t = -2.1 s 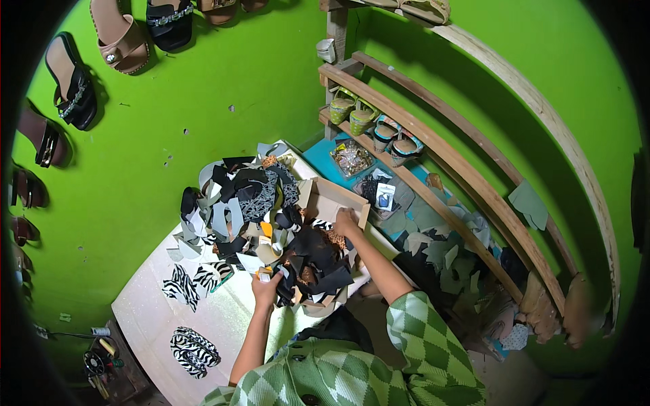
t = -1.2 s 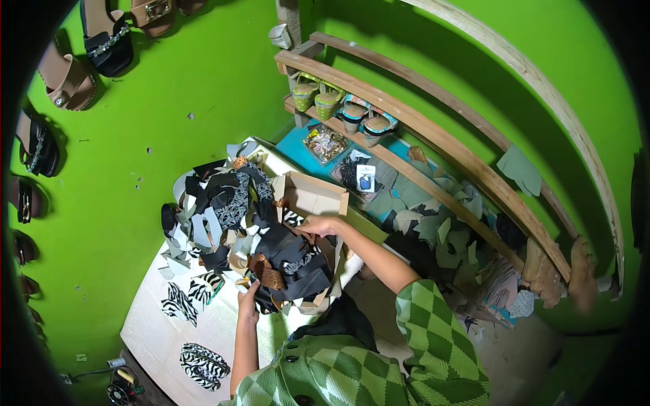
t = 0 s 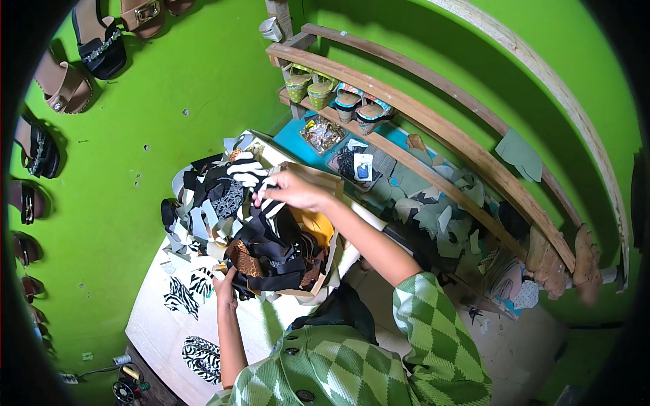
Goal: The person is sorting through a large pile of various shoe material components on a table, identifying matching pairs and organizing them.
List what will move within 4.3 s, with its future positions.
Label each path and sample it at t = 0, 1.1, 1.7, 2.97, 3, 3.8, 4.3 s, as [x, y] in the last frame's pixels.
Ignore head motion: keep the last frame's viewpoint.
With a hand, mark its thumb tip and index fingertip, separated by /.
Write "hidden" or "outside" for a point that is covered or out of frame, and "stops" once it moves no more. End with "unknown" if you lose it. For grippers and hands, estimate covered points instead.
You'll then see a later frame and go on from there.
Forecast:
bunch of mixed dark shoe material scraps: [269, 256] [270, 252] [261, 238] [263, 218] [263, 218] [248, 210] [248, 210]
left hand: [235, 267]/[229, 261] [239, 269]/[235, 264] [229, 253]/[225, 247] [238, 213]/[223, 216] [238, 212]/[223, 214] [310, 260]/[317, 247] [262, 287]/[252, 269]
right hand: [261, 194]/[257, 197] [235, 217]/[231, 204] [297, 219]/[300, 212] [321, 216]/[312, 200] [320, 214]/[312, 197] [326, 210]/[320, 192] [317, 262]/[303, 235]

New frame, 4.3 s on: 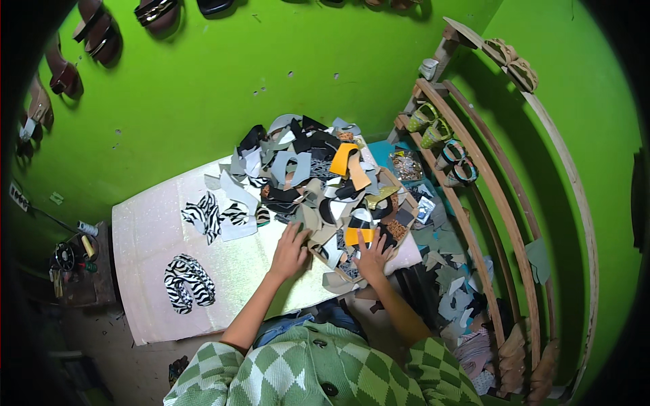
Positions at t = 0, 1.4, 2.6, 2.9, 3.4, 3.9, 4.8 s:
small zebra-print toe piece: hidden [212, 229] [216, 229] [210, 229] [242, 255] [246, 264] [244, 263]
left hand: [302, 251]/[307, 231] [237, 235]/[236, 229] [233, 281]/[228, 277] [224, 264]/[213, 254] [237, 262]/[236, 260] [243, 273]/[240, 274] [236, 270]/[235, 271]
right hand: [352, 259]/[358, 230] [259, 205]/[253, 202] [227, 223]/[215, 213] [225, 226]/[222, 220] [254, 253]/[254, 250] [259, 262]/[262, 256] [258, 258]/[261, 255]

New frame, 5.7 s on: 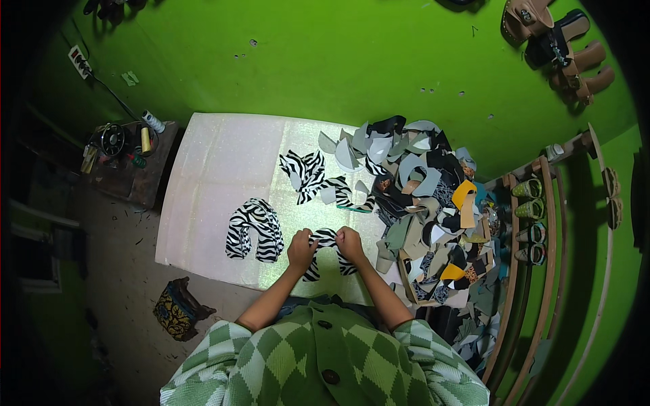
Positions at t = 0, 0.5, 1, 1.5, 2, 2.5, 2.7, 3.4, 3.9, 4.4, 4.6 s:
small zebra-print toe piece: [324, 236] [325, 237] [327, 238] [339, 221] [325, 236] stops
left hand: [317, 241]/[311, 235] [321, 243]/[309, 236] [317, 250]/[312, 239] [317, 255]/[324, 244] [311, 264]/[318, 249] [302, 261]/[318, 247] [302, 262]/[318, 247] [306, 260]/[319, 245] [311, 257]/[321, 242] [313, 259]/[320, 242] [310, 258]/[313, 242]
right hand: [337, 237]/[339, 235] [338, 236]/[341, 235] [342, 234]/[342, 233] [353, 227]/[351, 226] [337, 234]/[338, 233] [338, 237]/[339, 235] [339, 237]/[339, 236] [339, 237]/[340, 235] [340, 237]/[337, 230] [350, 257]/[340, 242] [355, 254]/[348, 239]

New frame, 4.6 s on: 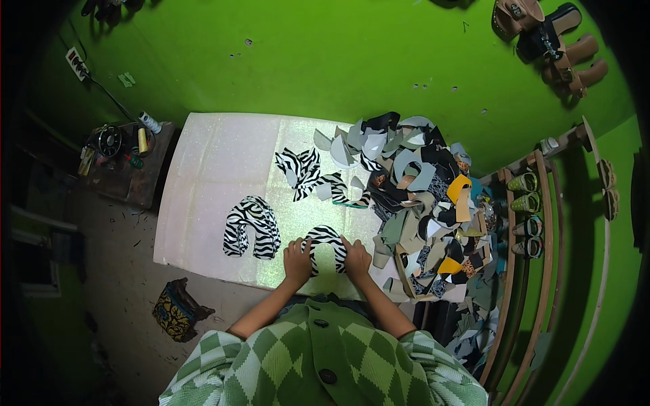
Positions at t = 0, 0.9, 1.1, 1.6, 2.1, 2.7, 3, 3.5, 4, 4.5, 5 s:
U-shaped zebra-print shoe upper: [327, 239] [324, 239] [325, 242] [270, 235] [260, 221] [262, 223] [251, 218] stops
small zebra-print toe piece: [323, 232] [323, 234] [324, 236] [269, 223] [258, 207] [258, 207] [252, 206] stops
U-shaped zebra-print upper with green edge: [345, 197] [345, 197] [345, 197] [345, 197] [345, 197] [342, 195] [336, 215] [335, 245] [338, 232] [332, 219] [325, 221]
left hand: [307, 255]/[310, 239] [310, 248]/[306, 238] [307, 245]/[304, 240] [246, 222]/[246, 218] [235, 217]/[232, 214] [250, 207]/[245, 202] [276, 200]/[275, 196] [312, 218]/[326, 239] [316, 223]/[323, 221] [318, 219]/[322, 216] [317, 221]/[315, 217]
right hand: [352, 250]/[344, 236] [339, 240]/[347, 233] [339, 241]/[341, 239] [284, 227]/[284, 226] [270, 219]/[272, 217] [348, 213]/[352, 196] [341, 222]/[343, 212] [346, 250]/[327, 240] [350, 235]/[347, 219] [348, 232]/[352, 215] [335, 239]/[332, 236]

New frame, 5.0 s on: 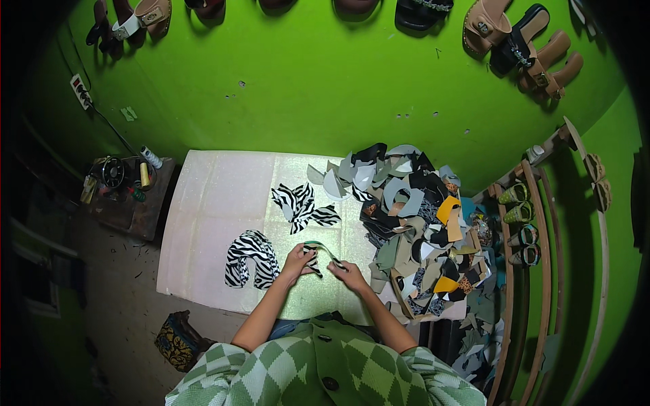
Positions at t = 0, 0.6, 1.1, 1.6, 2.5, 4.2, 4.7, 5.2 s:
U-shaped zebra-print upper with green edge: [321, 251] [325, 261] stops
small zebra-print toe piece: [300, 224] [300, 224] [300, 224] [300, 224] [303, 220] [314, 235] [317, 240] [320, 237]
left hand: [313, 251]/[311, 248] [310, 272]/[305, 255] [308, 276]/[310, 262] [307, 274]/[313, 259] [302, 239]/[295, 222] [305, 237]/[303, 233] [306, 233]/[302, 226] [309, 226]/[312, 222]
right hand: [332, 268]/[328, 266] [340, 265]/[344, 273] [342, 273]/[338, 260] [344, 276]/[335, 258] [318, 227]/[320, 217] [321, 235]/[321, 228] [327, 242]/[323, 232] [328, 241]/[327, 233]

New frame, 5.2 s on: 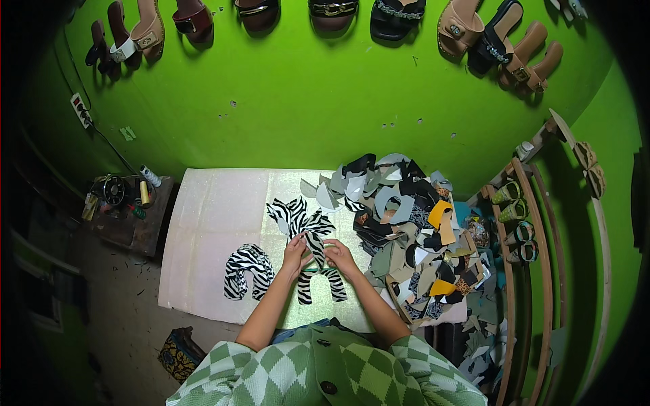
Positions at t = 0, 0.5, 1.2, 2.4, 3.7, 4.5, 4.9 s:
small zebra-print toe piece: [315, 248] [318, 247] [319, 252] [318, 264] stops
left hand: [304, 238]/[307, 234] [312, 245]/[313, 237] [316, 251]/[313, 246] [304, 269]/[300, 267] [305, 279]/[308, 272] [306, 288]/[307, 274] [308, 277]/[305, 273]
right hand: [324, 251]/[322, 244] [320, 254]/[320, 241] [323, 255]/[324, 247] [331, 267]/[335, 265] [327, 280]/[322, 270] [342, 283]/[329, 269] [339, 274]/[338, 267]

